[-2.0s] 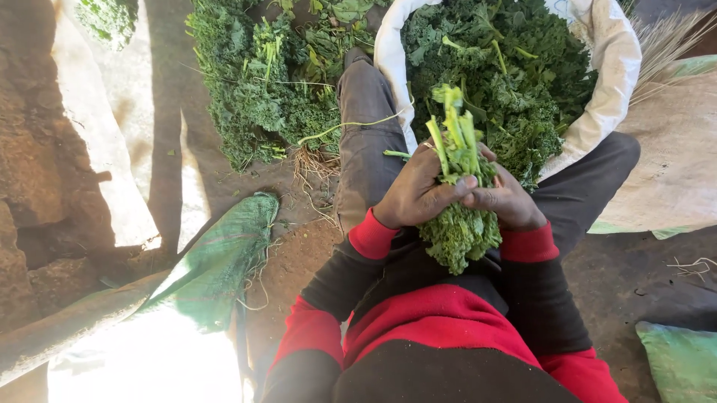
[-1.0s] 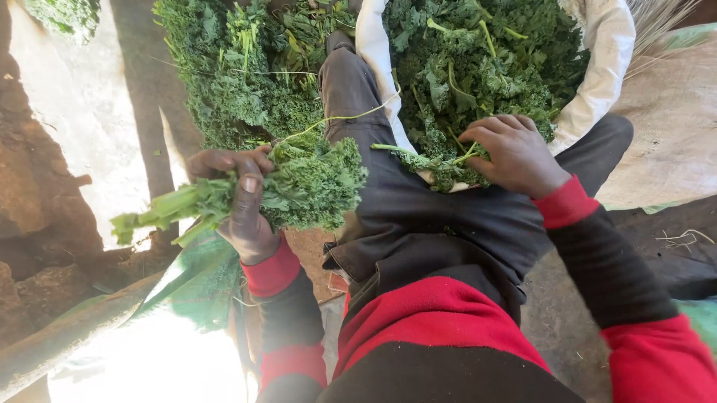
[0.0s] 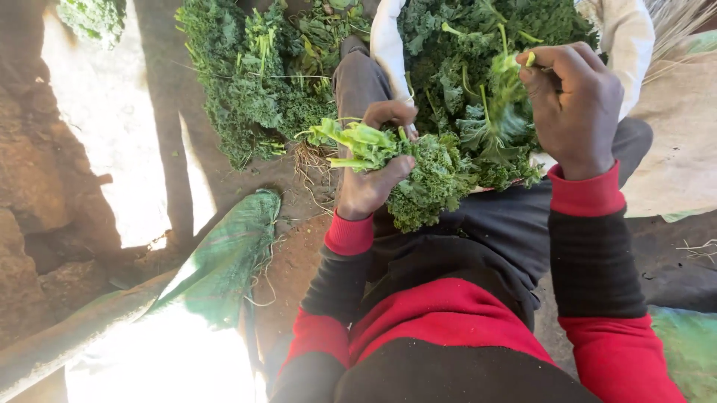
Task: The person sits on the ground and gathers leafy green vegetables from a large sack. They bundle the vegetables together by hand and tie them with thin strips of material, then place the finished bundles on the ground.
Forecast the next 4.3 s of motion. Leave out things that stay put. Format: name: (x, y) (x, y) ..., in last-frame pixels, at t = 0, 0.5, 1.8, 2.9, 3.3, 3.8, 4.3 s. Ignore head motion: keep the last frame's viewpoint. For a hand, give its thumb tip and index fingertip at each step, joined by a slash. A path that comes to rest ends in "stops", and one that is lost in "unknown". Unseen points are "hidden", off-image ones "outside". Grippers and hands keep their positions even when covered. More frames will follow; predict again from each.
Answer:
bunch of kale: (398, 166) (407, 162) (397, 176) (406, 143) (331, 177) (293, 191) (284, 202)
kale leaves with stems: hidden hidden hidden hidden hidden (532, 106) (481, 100)
left hand: (411, 164)/(408, 114) (415, 153)/(399, 112) (379, 164)/(388, 103) (440, 156)/(399, 97) (311, 152)/(297, 136) (324, 185)/(310, 170) (298, 195)/(283, 174)
right hand: (517, 65)/(527, 58) (436, 159)/(441, 141) (414, 152)/(413, 139) (411, 187)/(425, 147) (454, 149)/(446, 139) (551, 101)/(544, 88) (428, 100)/(434, 95)

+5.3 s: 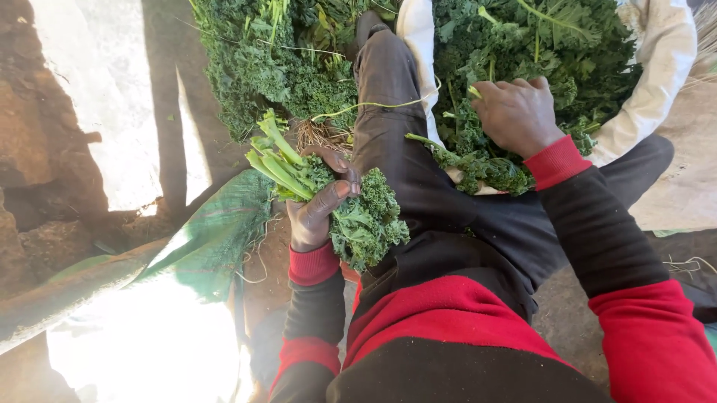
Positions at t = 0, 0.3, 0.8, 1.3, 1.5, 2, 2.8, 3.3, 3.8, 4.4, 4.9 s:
bunch of kale: (330, 196) (332, 196) (328, 195) (316, 185) (332, 175) (433, 187) (427, 123) (285, 137) (353, 144) (363, 144) (304, 89)
kale leaves with stems: (510, 110) (499, 115) (515, 118) (514, 142) (549, 200) hidden hidden hidden hidden hidden hidden
handful of kale leaves: hidden hidden hidden hidden hidden hidden hidden (563, 13) (556, 27) (556, 52) (620, 61)
left hand: (347, 186)/(337, 167) (349, 186)/(339, 172) (348, 192)/(337, 171) (322, 176)/(305, 142) (342, 189)/(323, 132) (437, 178)/(441, 168) (490, 137)/(455, 93) (318, 140)/(309, 117) (388, 148)/(381, 105) (393, 149)/(383, 108) (316, 116)/(323, 79)
right hand: (476, 98)/(485, 95) (459, 106)/(456, 99) (484, 92)/(476, 81) (505, 111)/(496, 110) (537, 150)/(520, 136) (451, 149)/(448, 97) (433, 170)/(453, 108) (552, 7)/outside (537, 26)/(547, 35) (530, 46)/(567, 63) (610, 56)/(609, 36)

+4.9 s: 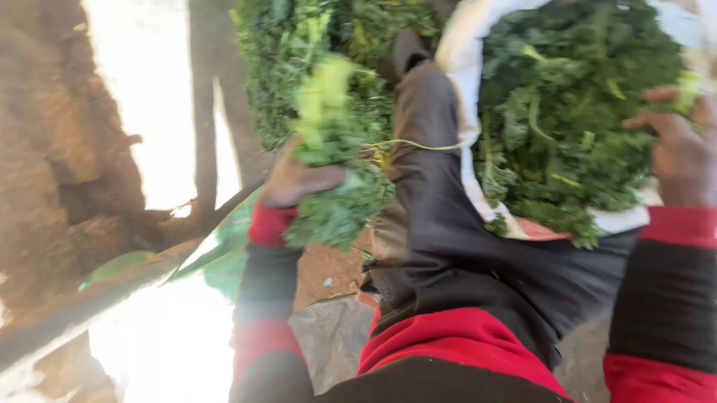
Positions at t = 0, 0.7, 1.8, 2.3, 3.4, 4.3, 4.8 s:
bunch of kale: (334, 157) (432, 237) (435, 238) (453, 223) (520, 229) (414, 189) (363, 198)
handful of kale leaves: (661, 123) (592, 103) (618, 185) (640, 252) hidden hidden hidden
left hand: (344, 182)/(353, 147) (423, 234)/(428, 198) (417, 229)/(423, 195) (446, 236)/(469, 184) (558, 236)/(558, 189) (440, 198)/(426, 158) (368, 220)/(371, 182)
right hand: (650, 117)/(650, 96) (587, 71)/(583, 69) (553, 175)/(570, 184) (608, 225)/(602, 209) (505, 293)/(557, 164) (539, 203)/(505, 132) (584, 41)/(638, 12)

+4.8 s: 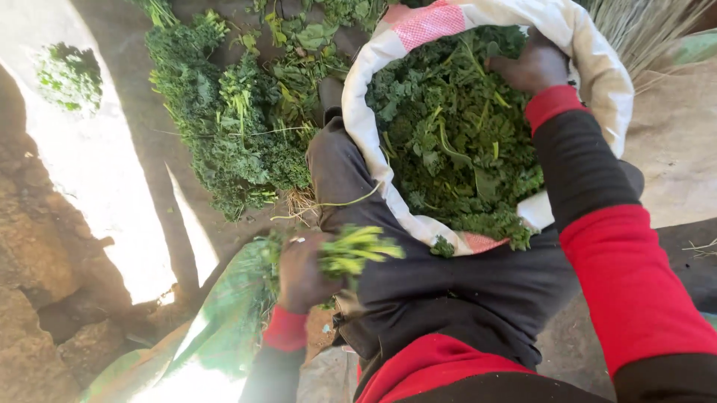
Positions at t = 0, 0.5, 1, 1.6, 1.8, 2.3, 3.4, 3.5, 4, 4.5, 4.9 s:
bunch of kale: (325, 257) (329, 249) (335, 239) stops
large clump of loose kale: (510, 67) (519, 82) (569, 129) hidden hidden hidden hidden hidden hidden hidden hidden
handful of kale leaves: hidden hidden hidden hidden hidden (479, 153) (445, 114) (455, 119) (449, 133) (535, 124) (496, 59)
left hand: (335, 276)/(329, 241) (342, 276)/(339, 230) (345, 261)/(332, 222) (348, 263)/(332, 229) (348, 265)/(333, 234) (344, 259)/(330, 217) (346, 261)/(336, 223) (348, 260)/(335, 219) (346, 259)/(330, 233) (344, 261)/(334, 222) (346, 259)/(335, 220)
right hand: (492, 66)/(533, 31) (501, 96)/(541, 33) (549, 158)/(639, 97) (534, 161)/(543, 144) (478, 142)/(476, 129) (492, 165)/(489, 147) (412, 115)/(421, 111) (450, 116)/(449, 110) (416, 130)/(443, 133) (517, 101)/(505, 95) (469, 70)/(491, 71)

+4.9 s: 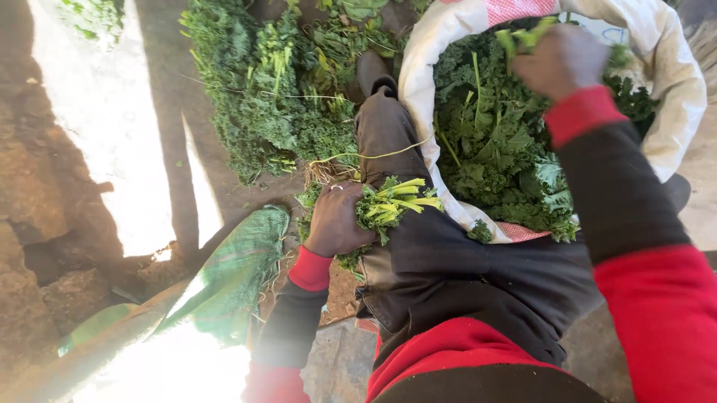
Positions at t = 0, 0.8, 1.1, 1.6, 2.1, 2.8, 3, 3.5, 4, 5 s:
bunch of kale: (364, 213) (350, 198) (368, 226) (488, 251) (524, 299) (521, 300) (579, 241) (509, 203) (553, 258) (544, 259)
handful of kale leaves: (555, 47) (707, 172) (669, 228) (595, 341) hidden hidden hidden hidden hidden hidden
left hand: (371, 234)/(366, 192) (350, 221)/(333, 181) (371, 255)/(352, 208) (506, 305)/(512, 225) (551, 319)/(546, 238) (529, 330)/(557, 248) (589, 307)/(565, 175) (537, 224)/(523, 169) (576, 304)/(599, 202) (589, 306)/(574, 197)
right hand: (524, 55)/(547, 59) outside (679, 187)/(663, 166) (569, 342)/(530, 291) (573, 281)/(577, 191) (485, 330)/(521, 224) (542, 292)/(572, 194) (489, 301)/(533, 190) (515, 290)/(579, 216) (510, 291)/(553, 209)

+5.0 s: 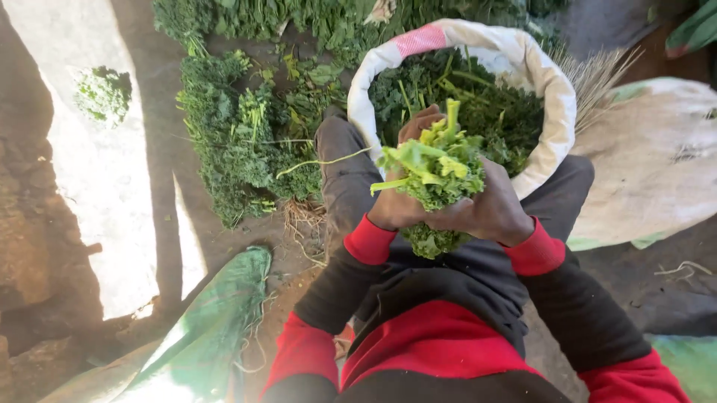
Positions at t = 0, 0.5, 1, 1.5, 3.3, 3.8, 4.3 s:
bunch of kale: (437, 179) (417, 145) (245, 209) (318, 210) (329, 231) (384, 249) (419, 248)
handful of kale leaves: hidden hidden hidden (476, 78) (488, 91) (391, 221) hidden
left hand: (473, 204)/(437, 117) (474, 185)/(450, 127) (281, 215)/(264, 174) (325, 231)/(324, 186) (315, 237)/(298, 186) (378, 235)/(370, 187) (430, 245)/(426, 202)
right hand: (423, 219)/(439, 142) (397, 194)/(426, 120) (510, 81)/(510, 73) (458, 94)/(468, 85) (451, 106)/(467, 85) (369, 221)/(360, 202) (424, 224)/(377, 206)

